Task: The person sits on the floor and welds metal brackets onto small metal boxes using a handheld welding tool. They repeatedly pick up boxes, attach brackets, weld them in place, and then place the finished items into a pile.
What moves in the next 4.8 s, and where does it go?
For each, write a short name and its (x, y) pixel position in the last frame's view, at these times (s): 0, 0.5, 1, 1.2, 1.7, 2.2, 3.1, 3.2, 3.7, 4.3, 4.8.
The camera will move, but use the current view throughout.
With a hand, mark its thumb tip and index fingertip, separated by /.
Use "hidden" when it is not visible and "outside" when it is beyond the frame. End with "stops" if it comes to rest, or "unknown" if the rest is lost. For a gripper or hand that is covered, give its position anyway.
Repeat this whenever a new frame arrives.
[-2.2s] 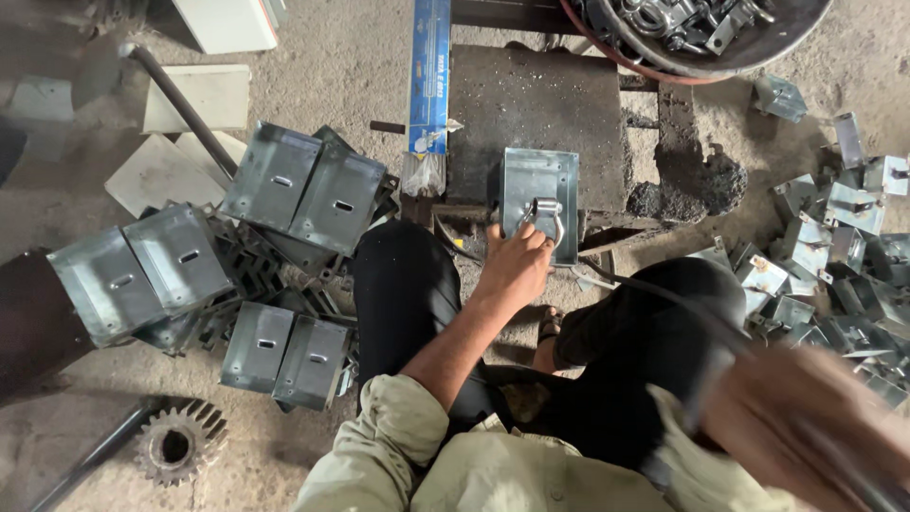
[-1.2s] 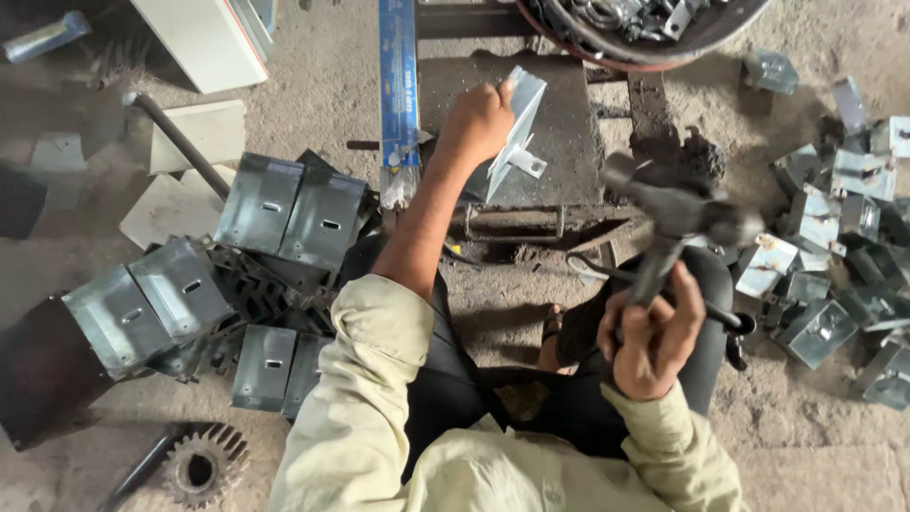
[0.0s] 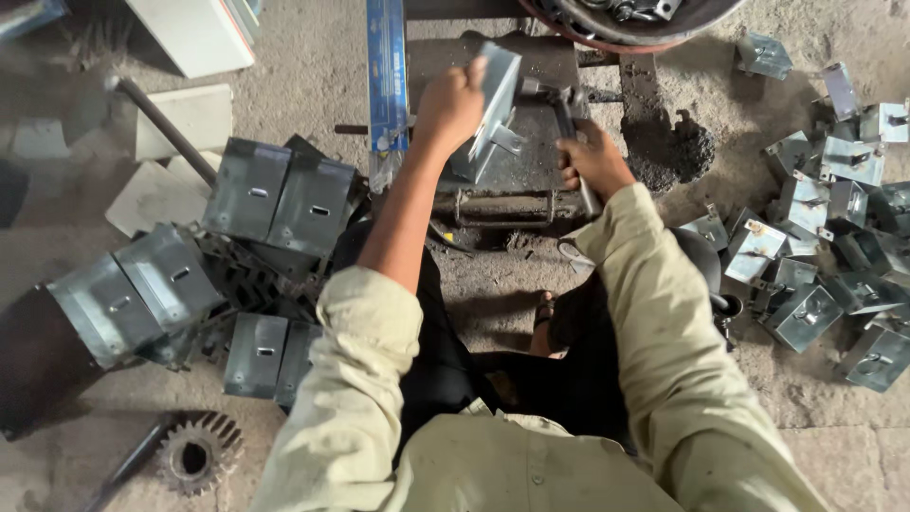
metal box with ring latch: (488, 114) (523, 137) (512, 139) (510, 141) (512, 138) (507, 135) (505, 129) (504, 133) (509, 134) (497, 135) (494, 137)
ball-peen hammer: (569, 135) (589, 117) stops
black welding electrode holder: (727, 316) (727, 316) (757, 321) (812, 248) (582, 196) (590, 179) (635, 189) (632, 191) (707, 202) (634, 186) (558, 181)
left hand: (474, 59)/(468, 112) (490, 175)/(482, 188) (519, 119)/(517, 110) (505, 127)/(516, 108) (501, 119)/(506, 109) (490, 118)/(505, 98) (503, 115)/(505, 102) (504, 117)/(504, 103) (507, 117)/(504, 104) (497, 118)/(490, 110) (487, 118)/(488, 115)
right hand: (557, 145)/(567, 119) (835, 301)/(810, 302) (762, 311)/(739, 293) (837, 275)/(807, 250) (582, 198)/(590, 182) (562, 198)/(608, 171) (601, 226)/(641, 182) (599, 228)/(639, 183) (670, 225)/(713, 206) (637, 203)/(651, 180) (533, 207)/(568, 171)

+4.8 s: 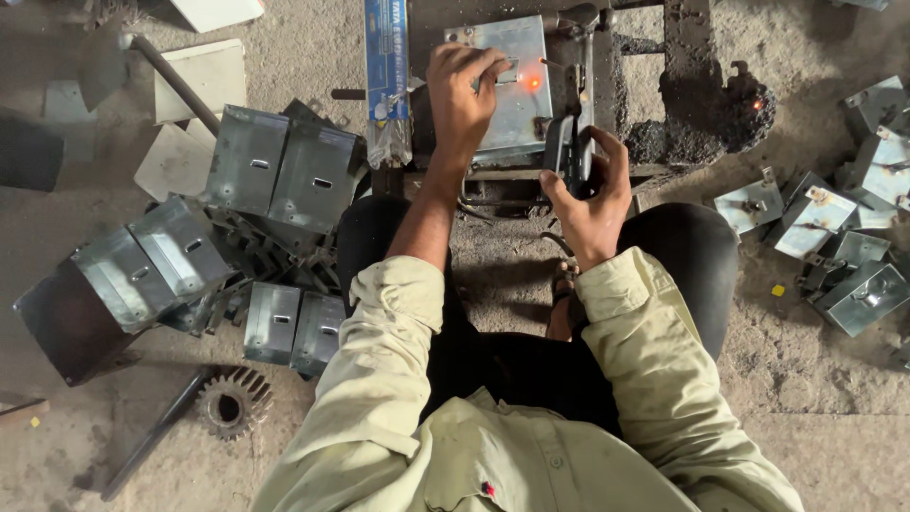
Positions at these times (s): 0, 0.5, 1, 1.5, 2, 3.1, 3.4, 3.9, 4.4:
black welding electrode holder: (572, 149) (557, 142) (556, 142) (556, 141) (555, 143) (556, 142) (556, 140) (577, 131) (652, 154)
left hand: (499, 61)/(500, 57) (501, 53)/(503, 53) (503, 57)/(502, 52) (496, 60)/(506, 51) (495, 61)/(508, 52) (499, 53)/(505, 46) (491, 101)/(490, 88) (494, 60)/(493, 57) (506, 54)/(504, 56)
right hand: (548, 174)/(592, 128) (535, 177)/(577, 132) (534, 176)/(574, 130) (531, 170)/(572, 128) (523, 176)/(565, 130) (525, 173)/(568, 123) (525, 174)/(564, 120) (550, 163)/(594, 120) (670, 156)/(675, 134)

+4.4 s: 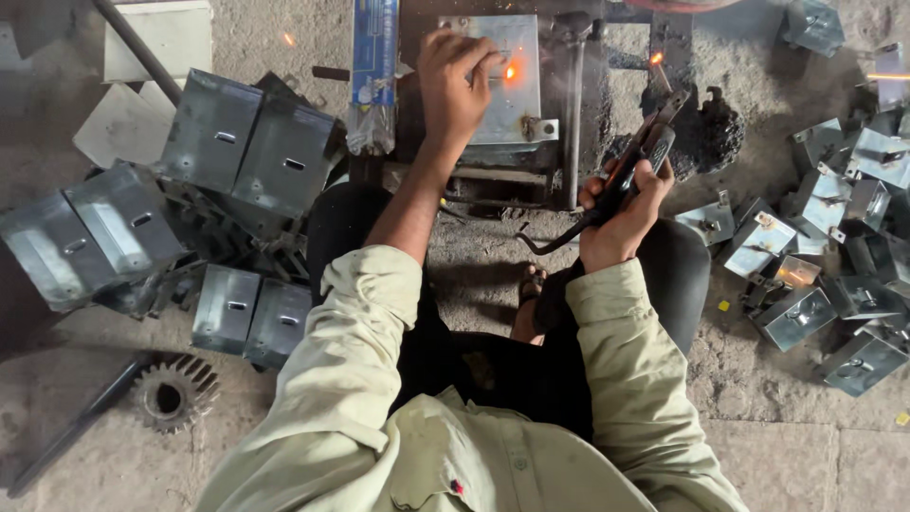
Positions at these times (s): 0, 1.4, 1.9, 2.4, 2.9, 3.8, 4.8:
metal box with ring latch: (498, 81) (506, 68) (473, 66) (502, 64) (506, 69) (473, 86) (484, 108)
black welding electrode holder: (637, 164) (722, 285) (748, 302) stops
left hand: (498, 49)/(495, 51) (545, 132)/(447, 94) (490, 133)/(404, 69) (516, 152)/(474, 115) (506, 167)/(462, 129) (521, 169)/(427, 114) (375, 172)/(461, 132)
right hand: (650, 167)/(655, 146) (751, 303)/(722, 293) (781, 284)/(780, 274) (579, 196)/(592, 174) (587, 74)/(605, 53) (537, 127)/(536, 117) (518, 108)/(586, 59)

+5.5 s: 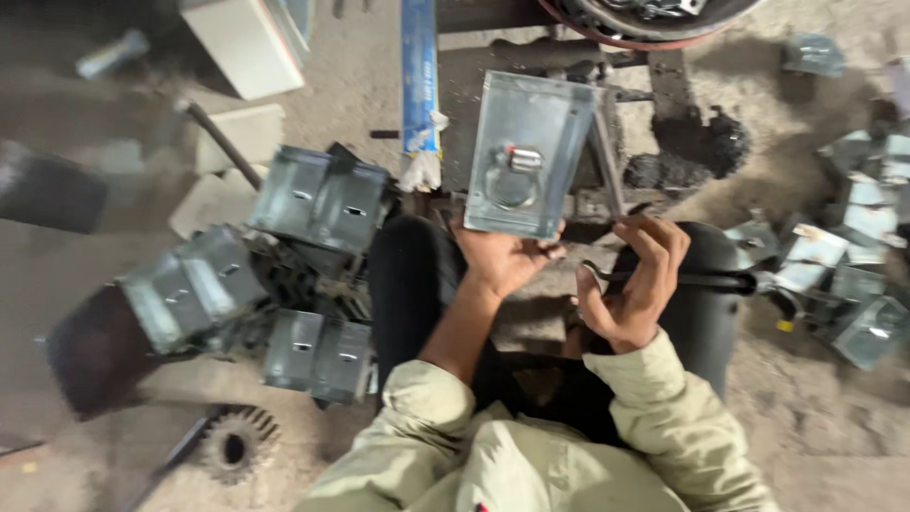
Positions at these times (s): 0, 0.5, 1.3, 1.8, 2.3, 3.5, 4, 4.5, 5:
metal box with ring latch: (526, 156) (521, 139) (510, 131) stops
black welding electrode holder: (772, 290) (772, 290) (794, 229) (560, 151) (560, 155) (588, 142) (570, 153) (566, 153) (558, 161)
left hand: (472, 192)/(544, 193) (466, 173)/(520, 178) (465, 172)/(447, 118) (438, 157)/(432, 153) (430, 155)/(425, 153) stops
right hand: (586, 266)/(623, 228) (675, 238)/(679, 245) (847, 225)/(823, 212) (529, 187)/(567, 144) (528, 193)/(557, 149) (551, 177)/(580, 141) (538, 192)/(563, 149) (536, 190)/(561, 152) (539, 186)/(557, 157)

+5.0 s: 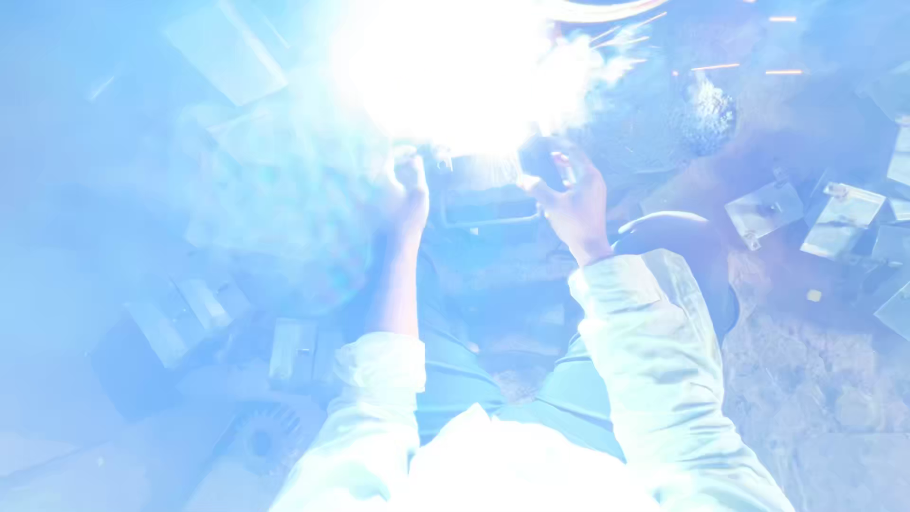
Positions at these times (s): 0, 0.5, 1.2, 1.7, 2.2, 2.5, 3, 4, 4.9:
black welding electrode holder: (540, 159) (537, 164) (502, 169) (503, 169) (506, 166) (509, 165) (495, 166) (493, 175) (767, 155)
left hand: (414, 161)/(407, 153) (385, 159)/(379, 153) (383, 160)/(379, 154) (382, 160)/(374, 153) (385, 157)/(379, 150) (383, 157)/(376, 150) (384, 159)/(382, 152) (378, 162)/(369, 151) (418, 165)/(400, 133)
right hand: (528, 183)/(548, 147) (553, 208)/(559, 154) (520, 215)/(495, 176) (518, 213)/(493, 173) (522, 215)/(496, 169) (524, 212)/(501, 169) (514, 213)/(486, 176) (507, 217)/(483, 175) (800, 191)/(777, 175)

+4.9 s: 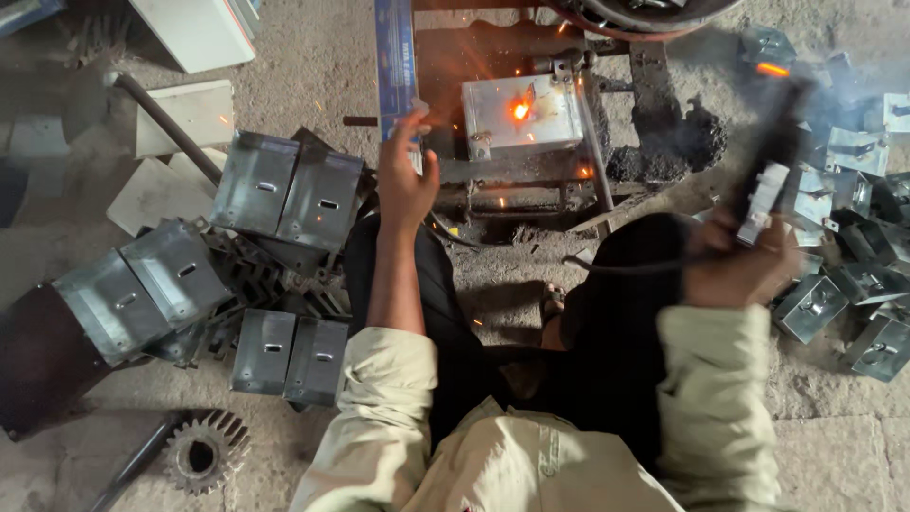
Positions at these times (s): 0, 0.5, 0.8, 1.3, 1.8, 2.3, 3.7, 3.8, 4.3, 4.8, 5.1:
metal box with ring latch: (522, 115) (527, 117) (518, 111) (496, 91) (485, 81) (460, 98) (471, 115) (464, 93) (428, 99) (434, 91) (603, 20)
ball-peen hammer: (589, 128) (589, 128) (589, 128) (589, 128) (589, 128) (589, 128) (580, 126) (581, 124) (566, 131) (567, 115) (560, 146)
black welding electrode holder: (768, 171) (740, 319) (721, 320) (730, 310) stops
left hand: (433, 147)/(422, 111) (485, 169)/(459, 75) (488, 155)/(448, 84) (430, 91)/(414, 89) (472, 61)/(466, 32) (458, 57)/(469, 11) (461, 99)/(450, 109) (447, 56)/(436, 84) (377, 41)/(388, 63) (394, 43)/(396, 50) (629, 41)/(581, 13)
right hand: (792, 202)/(768, 189) (745, 330)/(719, 318) (739, 334)/(732, 334) (692, 199)/(686, 189) (579, 206)/(580, 198) (579, 204)/(579, 195) (590, 205)/(603, 177) (590, 205)/(603, 173) (580, 215)/(593, 195) (563, 201)/(587, 186) (560, 217)/(586, 184)

